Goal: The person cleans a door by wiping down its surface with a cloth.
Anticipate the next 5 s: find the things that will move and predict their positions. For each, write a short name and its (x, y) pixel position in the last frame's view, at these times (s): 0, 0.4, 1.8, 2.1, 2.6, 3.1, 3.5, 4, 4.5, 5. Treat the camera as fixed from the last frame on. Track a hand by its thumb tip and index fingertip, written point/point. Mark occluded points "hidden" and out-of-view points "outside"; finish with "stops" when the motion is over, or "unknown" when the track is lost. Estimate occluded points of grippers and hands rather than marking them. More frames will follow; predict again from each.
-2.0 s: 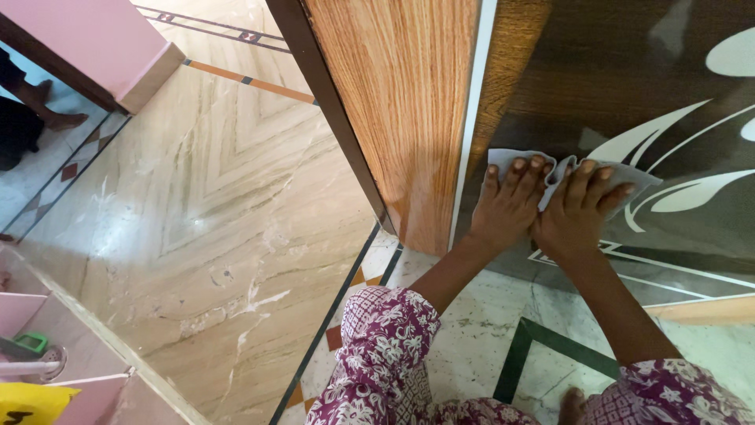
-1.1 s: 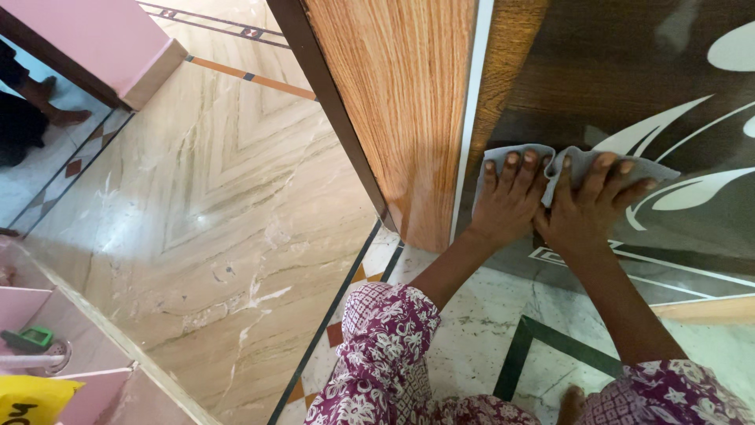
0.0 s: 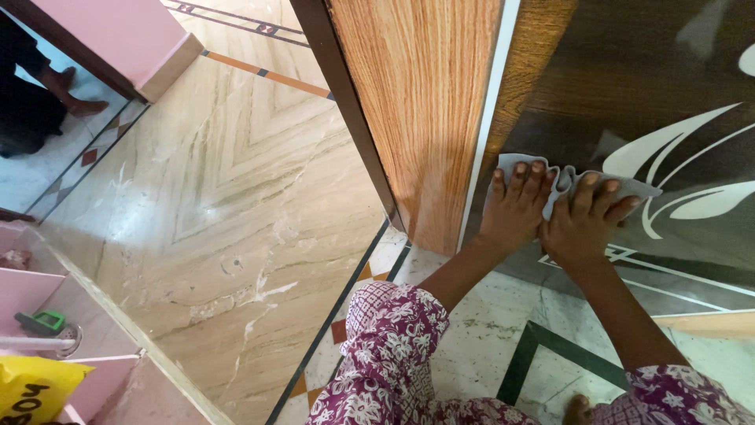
grey cleaning cloth: (563, 184) (552, 184) (553, 191) (559, 182) (556, 185) (569, 182) (567, 176) (574, 173) (575, 182) (554, 191)
left hand: (547, 202)/(552, 169) (540, 206)/(541, 170) (540, 207)/(543, 174) (539, 205)/(543, 171) (540, 205)/(541, 172) (548, 198)/(549, 168) (550, 203)/(545, 153) (553, 187)/(562, 155) (554, 196)/(569, 167) (541, 210)/(548, 177)
right hand: (546, 210)/(570, 189) (538, 211)/(559, 195) (542, 217)/(564, 198) (543, 208)/(567, 194) (543, 211)/(564, 193) (542, 205)/(580, 168) (551, 198)/(602, 160) (547, 196)/(579, 154) (554, 199)/(593, 168) (544, 209)/(568, 182)

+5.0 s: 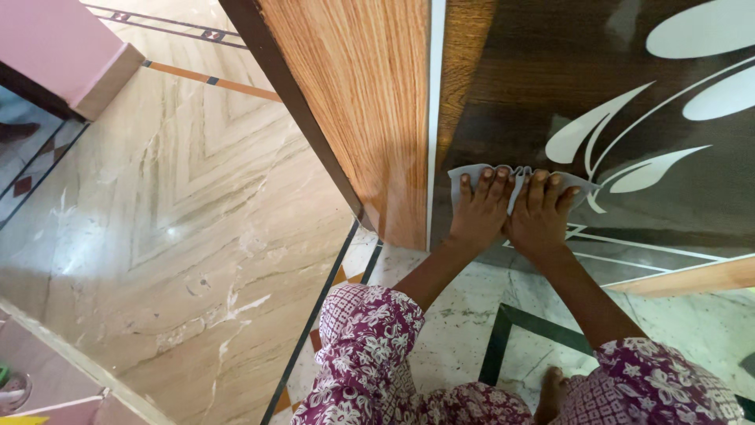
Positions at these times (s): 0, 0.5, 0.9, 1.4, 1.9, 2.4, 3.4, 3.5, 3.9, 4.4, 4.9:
grey cleaning cloth: (518, 188) (518, 192) (519, 186) (520, 189) (518, 189) (514, 191) (510, 197) (506, 203) (511, 194) (521, 157) (333, 130)
left hand: (507, 207)/(511, 176) (507, 211)/(511, 178) (507, 204)/(512, 173) (505, 212)/(512, 181) (503, 208)/(510, 178) (500, 214)/(506, 181) (500, 229)/(502, 191) (500, 230)/(501, 193) (501, 220)/(503, 188) (507, 187)/(501, 143) (365, 148)/(308, 159)
right hand: (510, 205)/(530, 178) (506, 207)/(529, 179) (508, 203)/(533, 174) (513, 206)/(533, 177) (506, 207)/(531, 176) (509, 206)/(528, 179) (502, 219)/(520, 190) (498, 224)/(517, 193) (505, 214)/(524, 184) (504, 194)/(537, 142) (317, 184)/(288, 132)

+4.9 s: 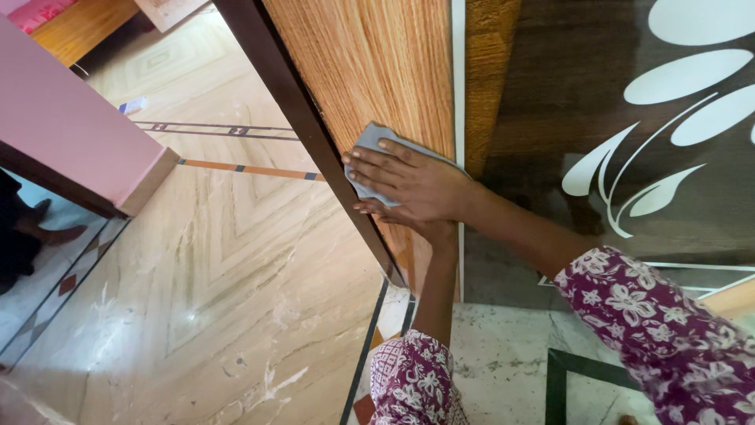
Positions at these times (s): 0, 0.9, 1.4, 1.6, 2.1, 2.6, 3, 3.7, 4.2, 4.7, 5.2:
grey cleaning cloth: (387, 163) (536, 202) (552, 191) (544, 198) (545, 204) (526, 207) (524, 208) (529, 206) (532, 200) (541, 193) (545, 190)
left hand: (414, 176)/(364, 192) (536, 229)/(530, 198) (543, 222)/(541, 186) (536, 220)/(536, 189) (540, 220)/(544, 195) (523, 232)/(525, 197) (522, 229)/(521, 198) (523, 232)/(525, 197) (524, 221)/(524, 190) (531, 219)/(530, 188) (536, 214)/(536, 185)
right hand: (378, 210)/(352, 168) (535, 226)/(541, 200) (552, 217)/(565, 183) (535, 221)/(547, 188) (538, 232)/(549, 201) (520, 234)/(532, 201) (518, 234)/(529, 201) (522, 238)/(536, 202) (523, 232)/(535, 195) (531, 224)/(543, 187) (532, 223)/(548, 186)

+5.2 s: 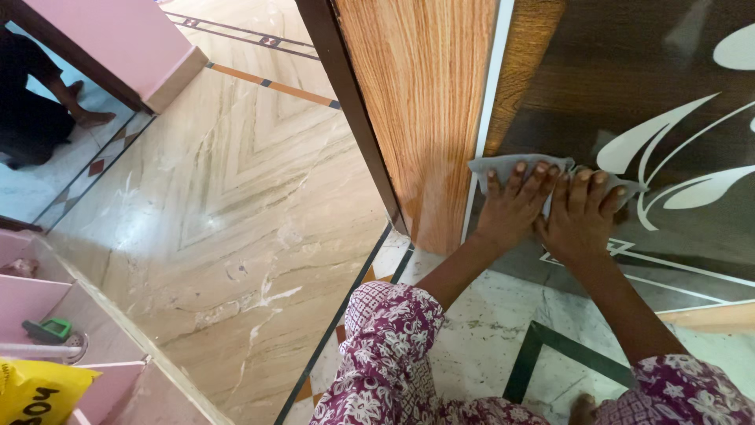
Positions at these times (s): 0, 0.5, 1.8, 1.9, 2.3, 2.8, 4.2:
grey cleaning cloth: (559, 181) (558, 184) (553, 190) (563, 183) (558, 183) (559, 180) (548, 199)

